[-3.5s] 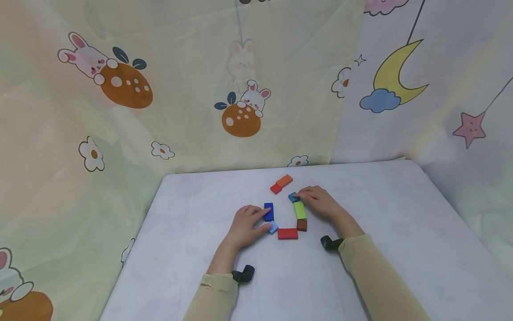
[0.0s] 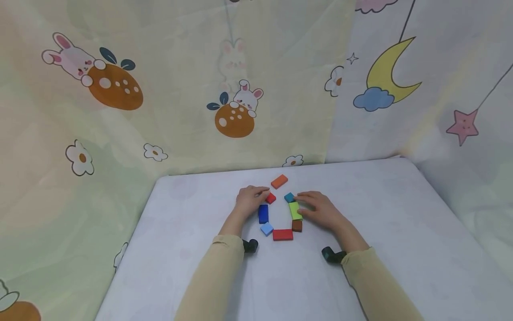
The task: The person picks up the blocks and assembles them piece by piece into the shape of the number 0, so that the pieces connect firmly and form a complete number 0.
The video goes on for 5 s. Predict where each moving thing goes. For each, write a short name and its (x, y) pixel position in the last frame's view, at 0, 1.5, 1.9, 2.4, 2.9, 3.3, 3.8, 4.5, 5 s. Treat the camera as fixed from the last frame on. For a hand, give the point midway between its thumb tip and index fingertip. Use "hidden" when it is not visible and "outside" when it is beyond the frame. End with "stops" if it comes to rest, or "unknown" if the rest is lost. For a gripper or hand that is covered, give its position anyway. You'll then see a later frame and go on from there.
left hand: (270, 193) (266, 208) (267, 209) unknown

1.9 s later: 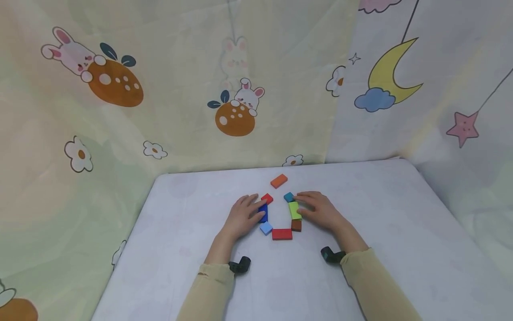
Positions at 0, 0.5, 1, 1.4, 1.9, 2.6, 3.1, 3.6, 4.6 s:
orange rectangular block: (279, 181) (279, 181) (279, 181) (279, 181) (279, 181) (279, 181) (278, 181) (277, 183) (276, 193)

